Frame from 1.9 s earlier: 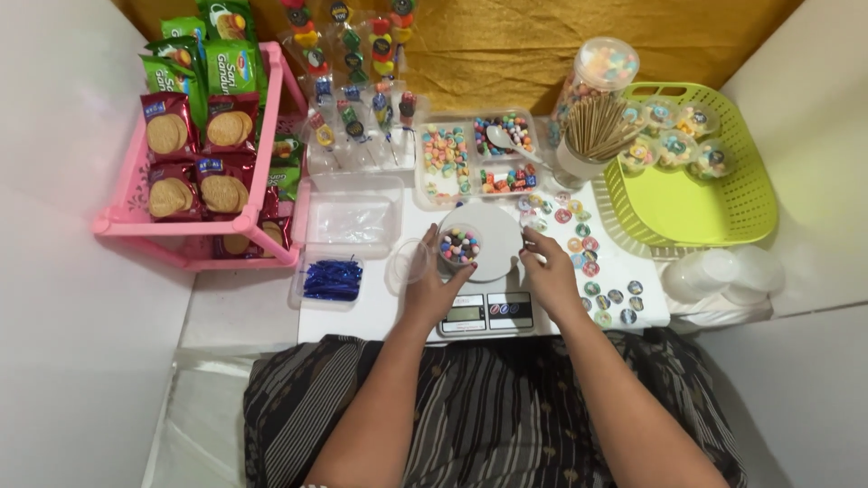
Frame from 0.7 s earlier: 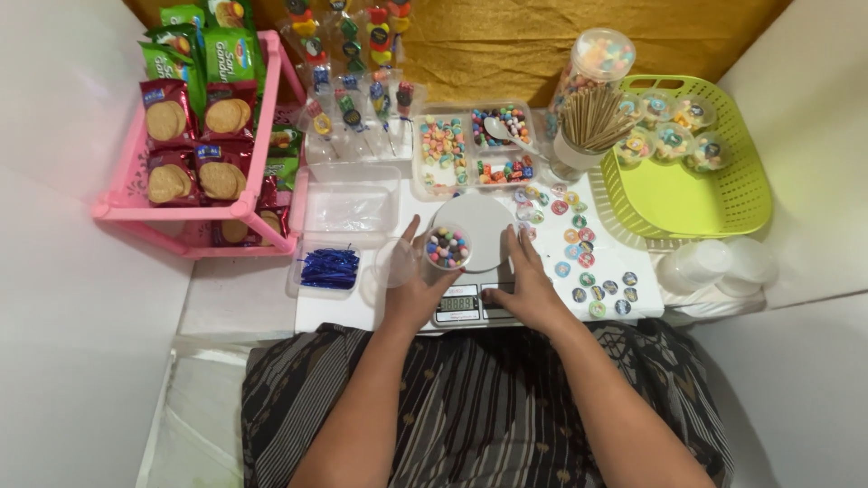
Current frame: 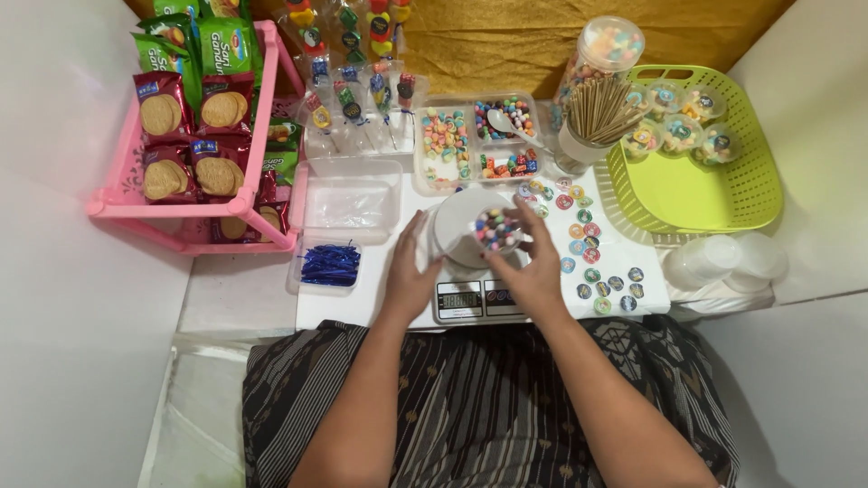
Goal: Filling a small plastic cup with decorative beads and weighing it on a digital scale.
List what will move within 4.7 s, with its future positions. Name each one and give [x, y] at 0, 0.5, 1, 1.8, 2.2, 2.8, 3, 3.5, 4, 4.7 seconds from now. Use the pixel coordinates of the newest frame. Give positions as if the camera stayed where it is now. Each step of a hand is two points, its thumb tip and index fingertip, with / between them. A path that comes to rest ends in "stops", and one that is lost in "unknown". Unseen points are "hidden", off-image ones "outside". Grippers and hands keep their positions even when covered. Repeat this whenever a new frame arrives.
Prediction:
clear lidded cup of colorful beads: [498, 229] [501, 224] [480, 224] stops
small clear plastic spoon: [510, 126] [510, 126] [510, 126] [510, 126] [510, 126] [510, 126] [510, 126] [506, 119] [516, 116] [491, 121]
left hand: [441, 260]/[425, 213] [386, 232]/[399, 218] stops
right hand: [481, 252]/[516, 193] [488, 246]/[523, 193] [469, 246]/[495, 193] [555, 216]/[554, 198] [552, 217]/[553, 199] [549, 222]/[550, 203] [549, 206]/[556, 187] [539, 156]/[537, 151] [554, 126]/[550, 121] [511, 125]/[503, 118]

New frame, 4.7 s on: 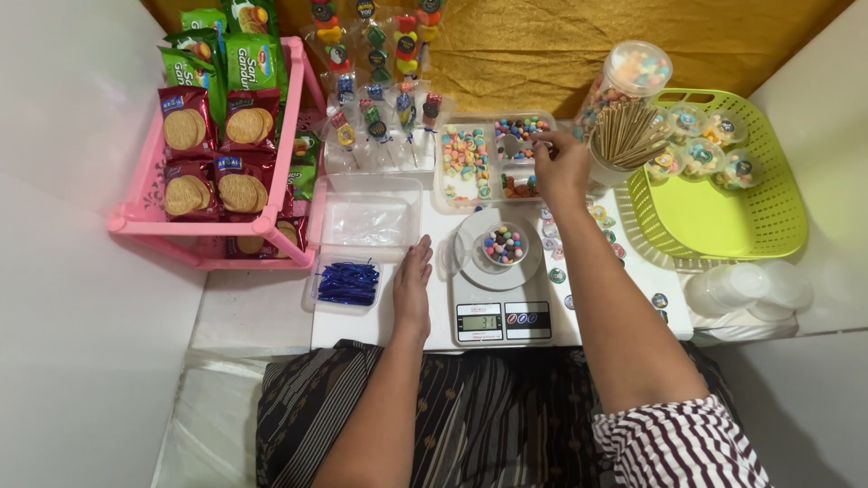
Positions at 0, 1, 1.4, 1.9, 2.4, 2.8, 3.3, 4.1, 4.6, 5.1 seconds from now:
small clear plastic spoon: [522, 144] [540, 188] [539, 237] [535, 254] [568, 241] [568, 240] [549, 171] [539, 150] stops
right hand: [540, 148]/[532, 140] [578, 197]/[570, 188] [576, 253]/[560, 243] [560, 266]/[546, 263] [592, 252]/[574, 250] [592, 251]/[577, 246] [596, 188]/[578, 177] [516, 311]/[539, 229] [517, 318]/[538, 236] [515, 296]/[548, 227]

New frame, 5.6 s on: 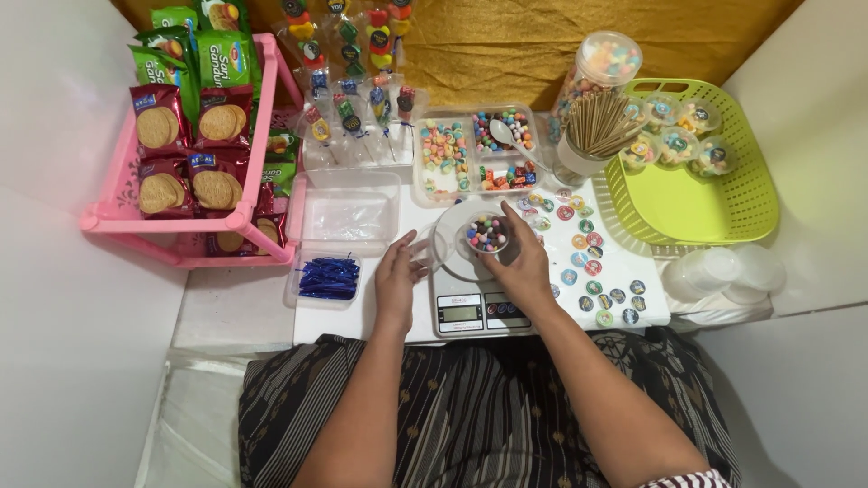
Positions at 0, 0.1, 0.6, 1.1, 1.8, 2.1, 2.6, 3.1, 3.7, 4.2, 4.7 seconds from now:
clear lidded cup of colorful beads: [486, 235] [489, 236] [474, 246] [469, 255] [471, 254] [469, 248] [477, 253] [479, 272] [471, 282] stops
left hand: [404, 248]/[413, 231] [399, 248]/[412, 228] [467, 264]/[450, 240] [452, 260]/[454, 240] [457, 264]/[454, 239] [460, 260]/[450, 227] [461, 263]/[464, 234] [463, 266]/[480, 243] [451, 257]/[468, 274] [456, 259]/[471, 275] [450, 256]/[469, 275]
right hand: [478, 254]/[503, 203] [481, 255]/[504, 205] [468, 271]/[494, 212] [489, 249]/[484, 231] [493, 249]/[486, 241] [491, 251]/[486, 237] [505, 244]/[489, 241] [507, 245]/[491, 254] [488, 253]/[475, 263] stops

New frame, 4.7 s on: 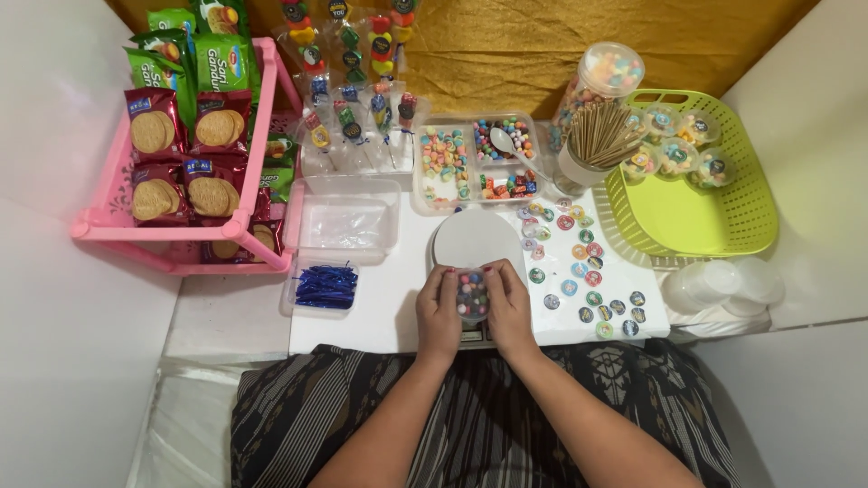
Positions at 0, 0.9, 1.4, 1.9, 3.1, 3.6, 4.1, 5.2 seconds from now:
clear lidded cup of colorful beads: [471, 294] [476, 268] [472, 257] [471, 255] stops
dark round label sticker: [595, 249] [595, 249] [595, 249] [595, 249] [596, 256] [593, 257] [479, 278] [472, 251]
left hand: [448, 268]/[468, 288] [466, 273]/[453, 248] [458, 264]/[446, 245] [449, 262]/[444, 245] [446, 264]/[444, 247] [444, 266]/[442, 248] [480, 287]/[476, 282] [463, 273]/[450, 242]
right hand: [489, 265]/[475, 279] [517, 250]/[505, 240] [613, 262]/[606, 250] [602, 268]/[597, 260] [603, 271]/[600, 264] [598, 260]/[595, 254] [487, 279]/[476, 272] [478, 258]/[479, 246]

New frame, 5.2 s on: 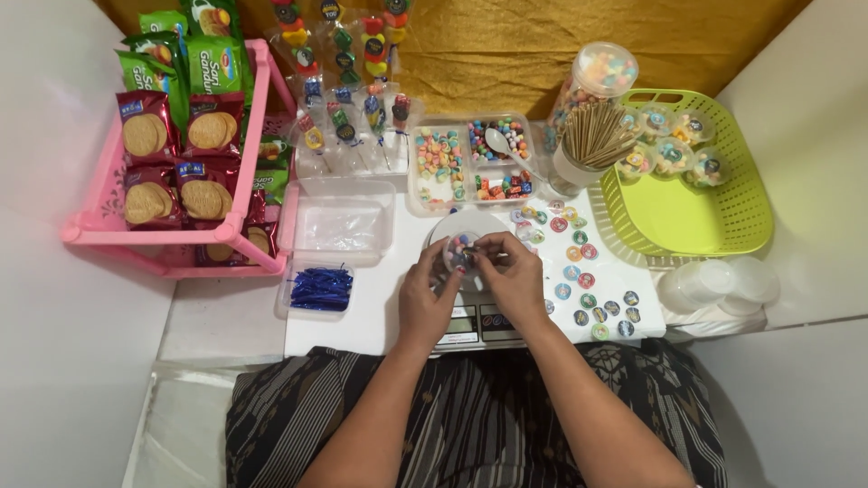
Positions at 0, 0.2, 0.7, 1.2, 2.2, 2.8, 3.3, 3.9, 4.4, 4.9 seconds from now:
clear lidded cup of colorful beads: [461, 255] [461, 256] [460, 256] [459, 256] [459, 261] [455, 267] [451, 267] [465, 267] [475, 271] [471, 271]
dark round label sticker: [468, 252] [470, 253] [468, 254] [468, 253] [464, 265] hidden hidden hidden [478, 270] [472, 272]
left hand: [459, 274]/[446, 242] [456, 272]/[444, 240] [455, 269]/[447, 243] [455, 270]/[449, 243] [455, 275]/[448, 247] [455, 270]/[447, 257] [449, 266]/[439, 257] [462, 278]/[453, 257] stops
right hand: [474, 259]/[475, 246] [474, 264]/[475, 251] [476, 265]/[477, 248] [476, 267]/[480, 245] [470, 265]/[472, 248] [463, 272]/[459, 247] [452, 279]/[452, 243] [475, 270]/[467, 241] [471, 271]/[474, 244] [484, 271]/[469, 245]

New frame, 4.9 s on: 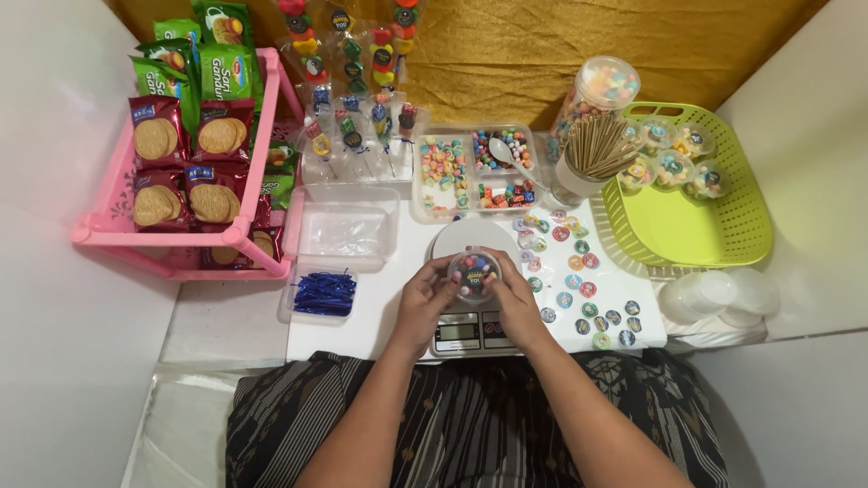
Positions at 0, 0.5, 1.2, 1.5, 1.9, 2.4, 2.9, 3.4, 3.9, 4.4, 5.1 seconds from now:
clear lidded cup of colorful beads: [473, 275] [479, 282] [480, 285] [460, 265] [487, 261] [652, 209] [644, 215] [712, 213] stops
dark round label sticker: [475, 277] [482, 285] [481, 286] [461, 268] [489, 261] [577, 242] [652, 226] [716, 212] stops
empty clear plastic cup: hidden hidden hidden hidden hidden hidden hidden hidden [724, 277] [696, 206] [447, 267]
left hand: [458, 278]/[460, 259] [469, 288]/[466, 266] [460, 278]/[466, 268] [434, 263]/[441, 253] [444, 267]/[455, 254] [423, 260]/[434, 252] [420, 261]/[430, 254] [420, 267]/[429, 256] [418, 267]/[428, 256] [432, 274]/[435, 259] [473, 286]/[439, 244]
right hand: [486, 275]/[471, 249] [497, 264]/[476, 260] [507, 260]/[478, 263] [482, 274]/[481, 242] [471, 279]/[491, 239] [632, 222]/[658, 207] [638, 222]/[635, 214] [700, 243]/[714, 237] [710, 290]/[718, 263] [697, 226]/[716, 195] [520, 222]/[513, 210]

